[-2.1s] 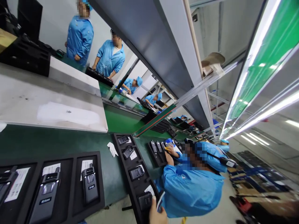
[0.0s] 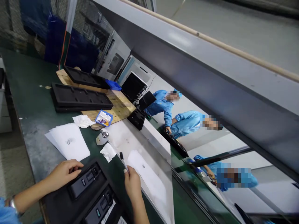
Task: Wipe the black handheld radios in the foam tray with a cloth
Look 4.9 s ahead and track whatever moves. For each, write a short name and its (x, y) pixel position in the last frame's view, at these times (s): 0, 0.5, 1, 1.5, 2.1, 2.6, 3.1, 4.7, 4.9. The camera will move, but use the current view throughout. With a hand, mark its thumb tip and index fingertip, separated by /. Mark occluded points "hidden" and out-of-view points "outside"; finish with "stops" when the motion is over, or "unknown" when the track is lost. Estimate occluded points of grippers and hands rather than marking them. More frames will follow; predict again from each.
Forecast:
small white brush with black tip: (124, 162) (110, 145) stops
black handheld radio: (85, 181) (85, 181) (85, 181) (85, 181) (94, 175) (101, 173) (98, 175) stops
black handheld radio: (100, 208) (100, 208) (100, 208) (100, 208) (100, 208) (100, 208) (107, 210) (111, 200) (111, 200)
left hand: (80, 170)/(83, 169) (82, 166)/(84, 169) (83, 165)/(84, 165) (84, 163)/(83, 160) (92, 183)/(95, 164) (101, 179)/(104, 159) (111, 210)/(121, 186) outside outside/(145, 221)
right hand: (127, 170)/(124, 168) (114, 146)/(115, 142) outside outside outside outside outside outside outside

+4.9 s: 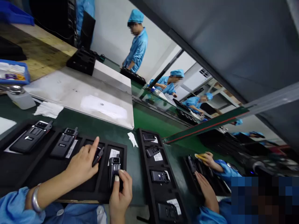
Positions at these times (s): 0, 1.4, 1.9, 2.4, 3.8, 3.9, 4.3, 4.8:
black handheld radio: (31, 137) (31, 137) (31, 137) (31, 137) (41, 146) (44, 147) (51, 145) (50, 166)
black handheld radio: (64, 144) (64, 144) (64, 144) (64, 144) (46, 145) (48, 146) (52, 148) (62, 164)
black handheld radio: (97, 157) (93, 151) stops
black handheld radio: (115, 172) (113, 156) stops
left hand: (96, 158)/(98, 137) (73, 181)/(74, 178) (66, 179)/(74, 175) (68, 176)/(77, 172) (36, 143)/(52, 132) (40, 144)/(54, 134) (43, 153)/(57, 134) (42, 171)/(55, 147)

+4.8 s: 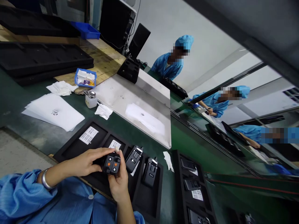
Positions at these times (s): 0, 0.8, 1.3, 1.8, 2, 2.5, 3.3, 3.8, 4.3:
black handheld radio: (109, 164) (109, 161) (103, 148) (100, 160) (99, 162) (101, 147) (88, 123) (98, 133) (98, 133)
black handheld radio: (116, 165) (116, 163) (116, 155) (114, 164) (113, 165) (114, 153) (124, 146) (115, 145) (115, 142)
left hand: (103, 165)/(115, 149) (103, 164)/(112, 147) (101, 148)/(104, 137) (103, 150)/(108, 147) (102, 151)/(107, 148) (98, 141)/(102, 139) (93, 125)/(93, 119) (101, 133)/(103, 122) (101, 135)/(103, 124)
right hand: (110, 171)/(119, 151) (108, 168)/(118, 150) (120, 159)/(126, 148) (121, 160)/(121, 149) (120, 161)/(120, 150) (118, 151)/(116, 147) (124, 148)/(131, 138) (108, 143)/(115, 129) (112, 144)/(120, 130)

